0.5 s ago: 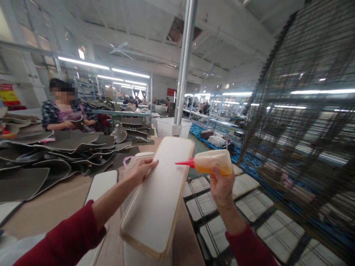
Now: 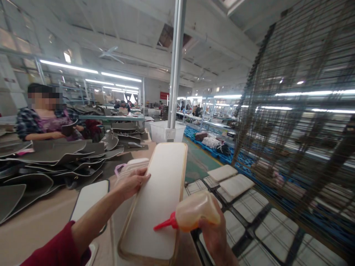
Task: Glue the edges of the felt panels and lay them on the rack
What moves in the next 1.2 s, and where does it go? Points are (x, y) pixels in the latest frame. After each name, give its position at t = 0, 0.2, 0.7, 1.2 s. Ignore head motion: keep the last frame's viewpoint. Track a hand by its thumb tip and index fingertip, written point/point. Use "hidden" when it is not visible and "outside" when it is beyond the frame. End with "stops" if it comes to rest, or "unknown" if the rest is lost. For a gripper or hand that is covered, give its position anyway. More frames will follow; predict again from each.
glue bottle with red nozzle: (195, 211) (212, 177) (213, 178) (213, 175)
left hand: (157, 177)/(158, 171) (159, 178)/(162, 171) (161, 180)/(165, 173) (162, 181)/(167, 172)
right hand: (200, 215)/(206, 192) (213, 180)/(219, 171) (212, 185)/(221, 175) (214, 182)/(223, 173)

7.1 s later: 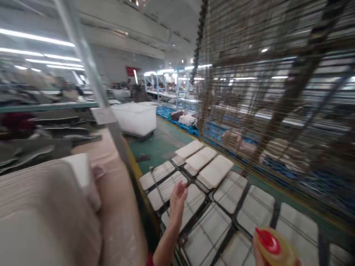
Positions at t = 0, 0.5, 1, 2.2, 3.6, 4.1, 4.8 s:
white felt panel: (47, 236) (47, 236) outside hidden hidden hidden hidden
left hand: (186, 189)/(181, 182) outside outside unknown

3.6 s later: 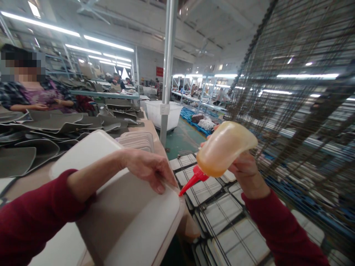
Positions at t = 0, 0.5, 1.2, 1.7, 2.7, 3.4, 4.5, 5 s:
glue bottle with red nozzle: (224, 149) (223, 146) (224, 150) (228, 148) (220, 157) (216, 167) (224, 168) (229, 147)
white felt panel: (130, 218) (130, 214) (129, 210) (128, 205) (118, 203) (114, 204) (124, 199) (131, 190)
left hand: (167, 199)/(183, 200) (165, 191)/(178, 193) (163, 183)/(176, 186) (162, 174)/(175, 175) (158, 169)/(165, 174) (151, 166)/(161, 167) (147, 155)/(154, 150) (151, 154)/(157, 149)
right hand: (234, 155)/(218, 128) (228, 151)/(221, 127) (229, 153)/(224, 134) (233, 153)/(232, 136) (225, 164)/(220, 144) (221, 175)/(215, 150) (226, 172)/(232, 154) (233, 153)/(234, 133)

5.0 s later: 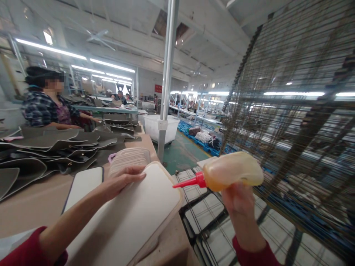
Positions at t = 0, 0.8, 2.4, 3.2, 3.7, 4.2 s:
glue bottle with red nozzle: (231, 171) (233, 176) (218, 175) (212, 181) (210, 186) (214, 188)
white felt panel: (123, 222) (123, 225) (138, 223) (134, 223) (135, 219) hidden
left hand: (148, 177)/(155, 170) (148, 175)/(154, 168) (152, 169)/(153, 166) (149, 164)/(152, 162) (147, 160)/(150, 158) unknown
right hand: (236, 179)/(234, 155) (238, 183)/(239, 159) (221, 177)/(220, 165) (216, 183)/(215, 179) (215, 188)/(212, 181) (215, 191)/(212, 180)

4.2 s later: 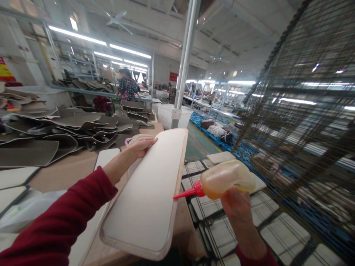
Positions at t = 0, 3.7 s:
glue bottle with red nozzle: (226, 180) (156, 187)
right hand: (228, 183)/(226, 172) (166, 185)/(162, 177)

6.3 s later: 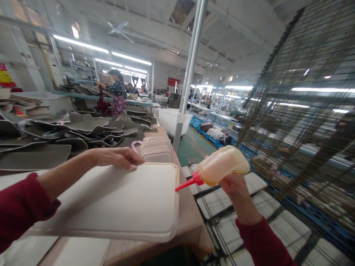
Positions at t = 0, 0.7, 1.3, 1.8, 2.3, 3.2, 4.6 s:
glue bottle with red nozzle: (222, 166) (223, 173) (225, 175) (225, 176) (224, 174) (216, 175) (209, 178)
white felt panel: (107, 201) (114, 196) (115, 193) (111, 195) (117, 199) (127, 200) (136, 203)
right hand: (226, 171)/(223, 151) (228, 180)/(225, 157) (230, 182)/(225, 155) (228, 180)/(226, 158) (225, 177)/(231, 165) (217, 177)/(223, 168) (210, 181)/(215, 172)

